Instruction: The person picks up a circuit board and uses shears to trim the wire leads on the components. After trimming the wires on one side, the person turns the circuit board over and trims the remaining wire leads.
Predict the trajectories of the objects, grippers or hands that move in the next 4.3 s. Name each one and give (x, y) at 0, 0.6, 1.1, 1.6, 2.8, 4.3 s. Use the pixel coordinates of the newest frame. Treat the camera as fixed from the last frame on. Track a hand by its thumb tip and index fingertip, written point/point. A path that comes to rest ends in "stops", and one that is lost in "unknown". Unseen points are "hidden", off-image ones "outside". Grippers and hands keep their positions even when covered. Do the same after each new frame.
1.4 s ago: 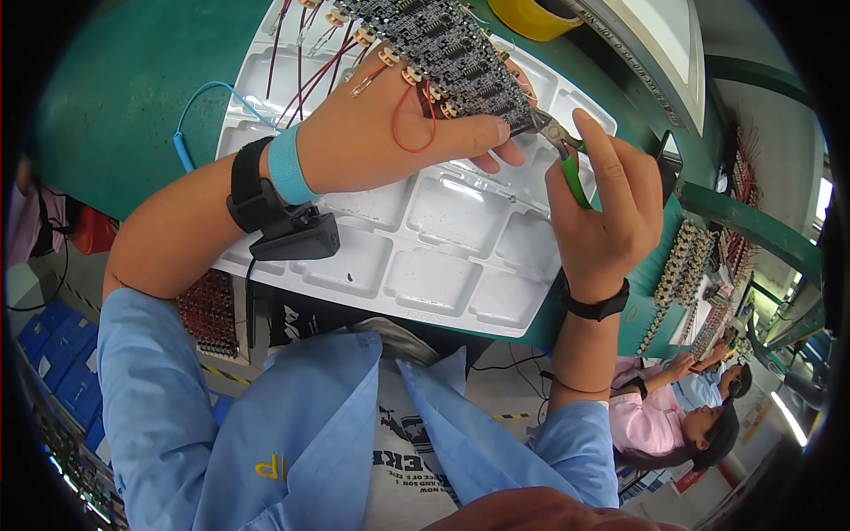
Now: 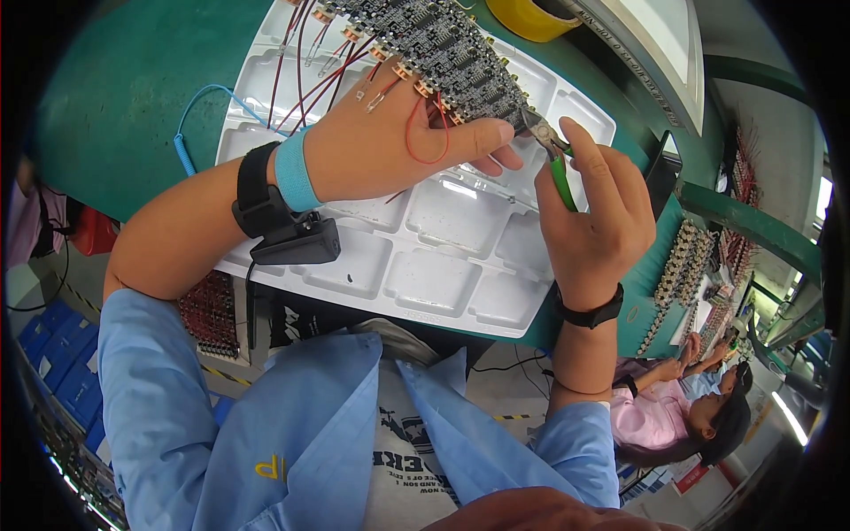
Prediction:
left hand: (482, 158)/(511, 139) (481, 158)/(509, 142) (490, 138)/(506, 103) (488, 146)/(505, 105) (491, 142)/(506, 100) (490, 158)/(505, 120)

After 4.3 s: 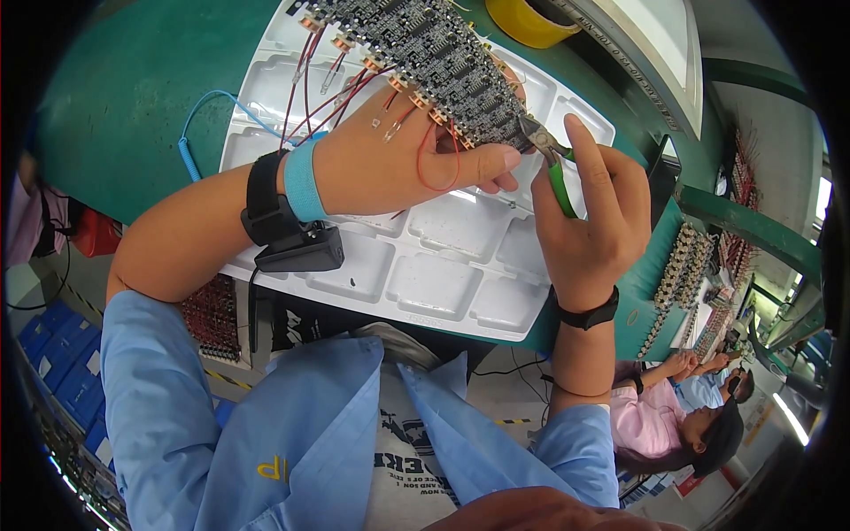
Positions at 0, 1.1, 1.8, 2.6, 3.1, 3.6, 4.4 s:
left hand: (491, 163)/(505, 127) (502, 173)/(495, 158) (489, 175)/(508, 132) (489, 177)/(501, 141) (510, 193)/(505, 157) (510, 192)/(497, 163) (514, 194)/(513, 161)

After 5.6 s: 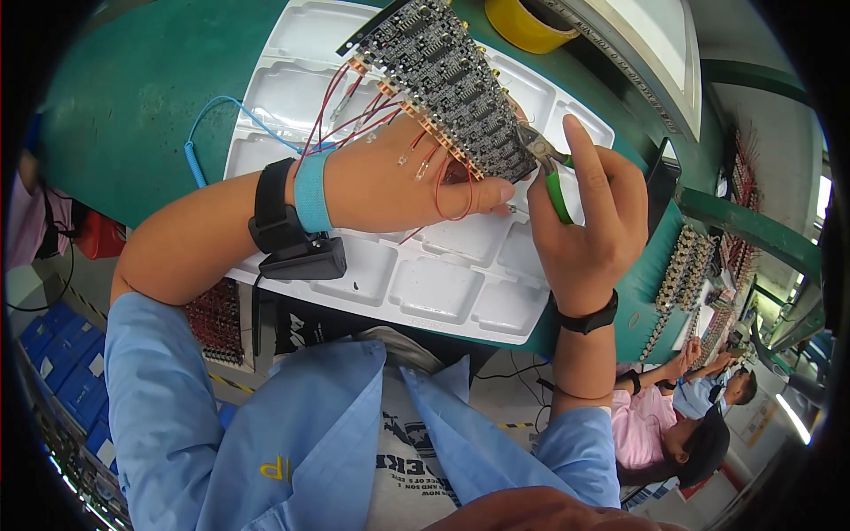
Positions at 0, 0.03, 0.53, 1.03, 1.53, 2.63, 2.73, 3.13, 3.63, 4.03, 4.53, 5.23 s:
black circuit board panel with red wires: (452, 90) (452, 90) (452, 88) (454, 93) (457, 92) (448, 108) (451, 106) (453, 100) (455, 101) (456, 110) (450, 110) (431, 106)
left hand: (497, 197)/(511, 143) (498, 197)/(513, 141) (492, 208)/(504, 170) (502, 199)/(510, 155) (504, 209)/(507, 180) (494, 208)/(500, 154) (487, 205)/(494, 153) (500, 213)/(510, 151) (508, 210)/(513, 163) (503, 213)/(499, 177) (486, 215)/(495, 160) (484, 217)/(510, 124)
right hand: (553, 181)/(565, 120) (553, 181)/(565, 120) (544, 182)/(560, 124) (545, 179)/(560, 121) (545, 179)/(558, 122) (544, 185)/(555, 126) (543, 185)/(549, 130) (544, 187)/(547, 135) (548, 177)/(562, 123) stops

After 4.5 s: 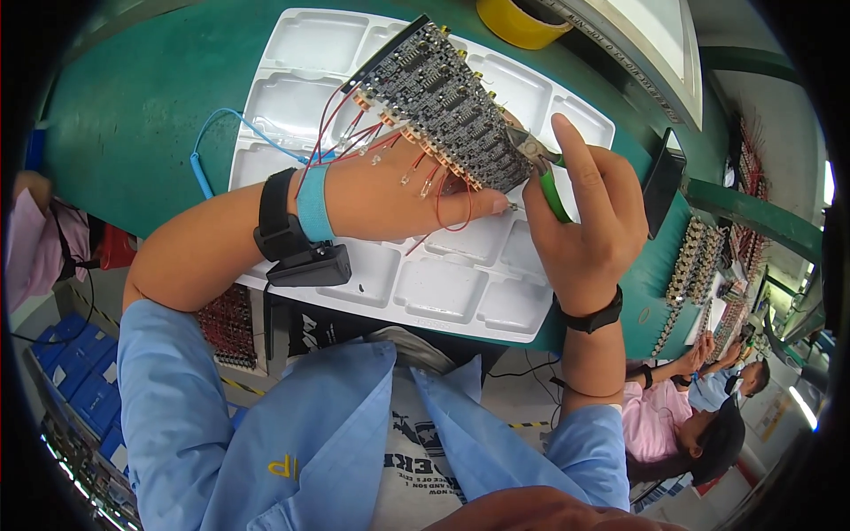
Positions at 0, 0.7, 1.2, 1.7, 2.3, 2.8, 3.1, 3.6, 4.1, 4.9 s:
black circuit board panel with red wires: (448, 112) (427, 109) (416, 119) (430, 110) (418, 114) (429, 113) (424, 110) (426, 97) (434, 100) (426, 103)
green-handled cutting pliers: (543, 161) (530, 157) (529, 161) (542, 141) (535, 158) (535, 159) (535, 159) (528, 158) (528, 154) (520, 155)
left hand: (488, 214)/(496, 158) (486, 215)/(506, 122) (476, 216)/(503, 119) (485, 217)/(497, 114) (478, 220)/(506, 122) (493, 223)/(511, 132) (476, 218)/(504, 133) (454, 202)/(494, 135) (477, 216)/(511, 134) (477, 213)/(506, 126)
right hand: (544, 178)/(555, 121) (547, 177)/(561, 120) (543, 181)/(561, 122) (543, 171)/(581, 136) (538, 176)/(583, 138) (539, 173)/(579, 139) (536, 175)/(575, 141) (534, 177)/(568, 140) (527, 173)/(563, 129) (517, 172)/(555, 131)

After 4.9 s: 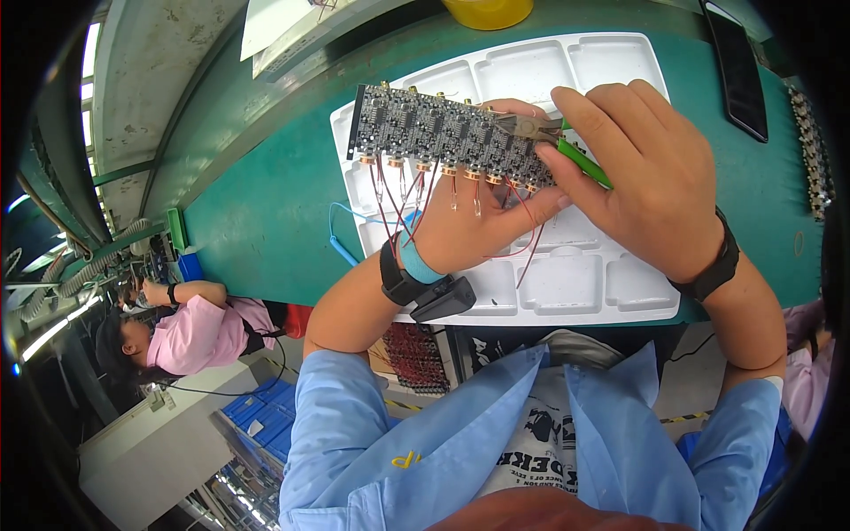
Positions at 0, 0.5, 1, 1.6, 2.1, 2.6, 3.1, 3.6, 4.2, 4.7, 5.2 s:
black circuit board panel with red wires: (460, 137) (463, 141) (466, 146) (463, 136) (480, 129) (481, 132) (483, 130) (485, 135) (494, 142) stops
right hand: (570, 152)/(564, 97) (572, 157)/(568, 107) (574, 151)/(567, 96) (575, 154)/(570, 101) (578, 143)/(573, 83) (581, 143)/(572, 83) (583, 142)/(571, 81) (577, 148)/(570, 91) (570, 154)/(567, 95) (572, 160)/(573, 113) (575, 150)/(571, 93)

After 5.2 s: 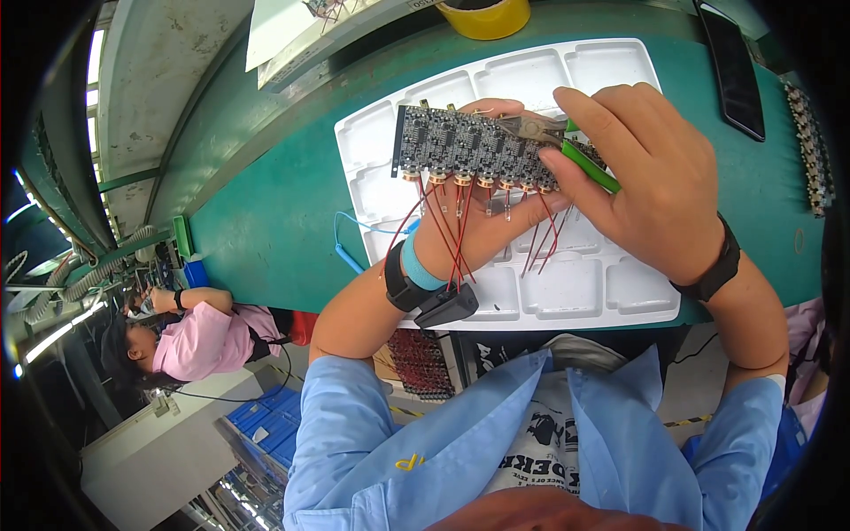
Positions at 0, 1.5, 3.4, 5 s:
black circuit board panel with red wires: (497, 151) (510, 153) (516, 160) (520, 166)
left hand: (560, 213)/(516, 105) (558, 211)/(526, 108) (560, 213)/(541, 126) (555, 217)/(545, 130)

